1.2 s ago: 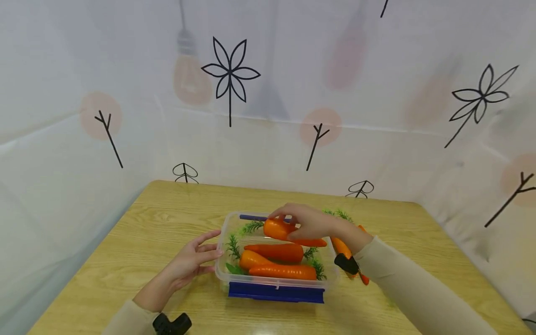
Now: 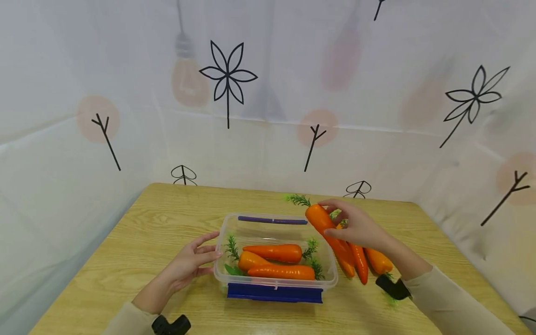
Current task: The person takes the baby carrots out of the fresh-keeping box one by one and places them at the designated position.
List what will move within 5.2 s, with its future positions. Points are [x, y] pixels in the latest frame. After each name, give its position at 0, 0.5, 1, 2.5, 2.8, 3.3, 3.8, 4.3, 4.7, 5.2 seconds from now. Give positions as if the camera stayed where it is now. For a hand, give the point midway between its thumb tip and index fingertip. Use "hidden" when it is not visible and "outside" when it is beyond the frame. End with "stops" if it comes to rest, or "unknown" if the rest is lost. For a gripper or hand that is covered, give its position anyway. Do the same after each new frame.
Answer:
orange toy carrot with green top: [328, 230] [345, 235] [364, 237] [383, 250] [383, 251] [396, 252] stops
right hand: [329, 220] [346, 219] [370, 221] [389, 239] [390, 239] [393, 217] [373, 207] [348, 204] [332, 204] [307, 209]

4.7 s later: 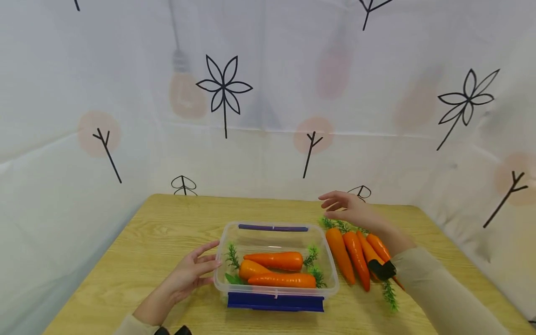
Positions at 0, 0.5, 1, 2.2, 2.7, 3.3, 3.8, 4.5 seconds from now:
red-orange toy carrot with green top: [276, 261] [276, 261] [276, 261] [276, 260] [274, 250] [277, 237] [293, 227] [322, 231]
right hand: [329, 208] [304, 214] [282, 226] [279, 261] [278, 250] [279, 235] [296, 225] [324, 228]

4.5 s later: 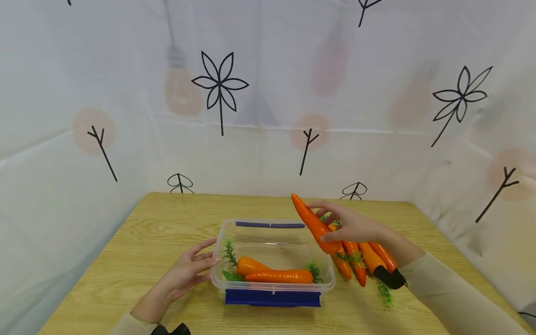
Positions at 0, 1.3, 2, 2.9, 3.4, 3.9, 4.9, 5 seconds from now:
red-orange toy carrot with green top: [318, 227] [361, 224] [388, 237] [395, 256] [389, 243] stops
right hand: [320, 224] [372, 226] [399, 240] [407, 253] [406, 236] [393, 220] [347, 214] [341, 215]

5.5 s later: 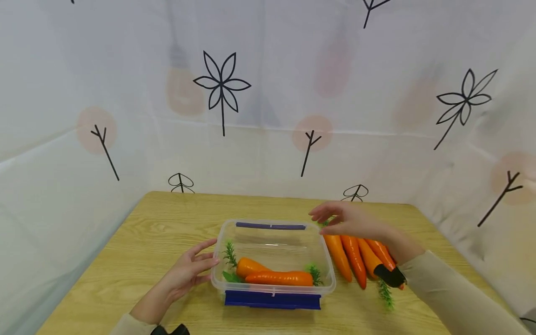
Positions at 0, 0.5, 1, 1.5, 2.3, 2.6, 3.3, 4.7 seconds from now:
long ridged orange toy carrot: [281, 278] [281, 278] [281, 278] [281, 278] [285, 269] [290, 257] [321, 232] [392, 228]
right hand: [322, 225] [296, 243] [287, 271] [288, 279] [290, 268] [295, 253] [329, 226] [404, 225]

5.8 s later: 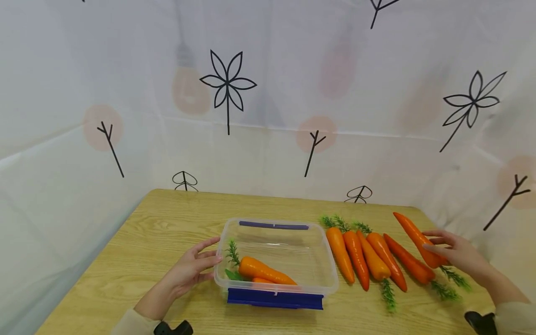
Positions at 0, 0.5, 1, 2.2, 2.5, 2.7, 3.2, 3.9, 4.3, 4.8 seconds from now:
long ridged orange toy carrot: [422, 242] [417, 254] [413, 258] stops
right hand: [432, 241] [428, 253] [425, 258] [401, 221] [387, 215] [379, 213] [360, 211] [328, 212] [307, 216] [280, 226]

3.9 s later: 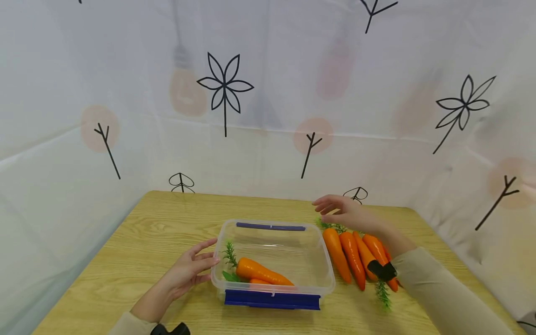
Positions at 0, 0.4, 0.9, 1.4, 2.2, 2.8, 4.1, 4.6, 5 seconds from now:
light orange toy carrot with green top: [260, 272] [260, 272] [260, 272] [260, 272] [260, 272] [261, 265] [274, 232] [290, 229] [307, 228]
right hand: [324, 213] [303, 217] [277, 227] [259, 246] [258, 270] [259, 260] [277, 222] [296, 217] [314, 216]

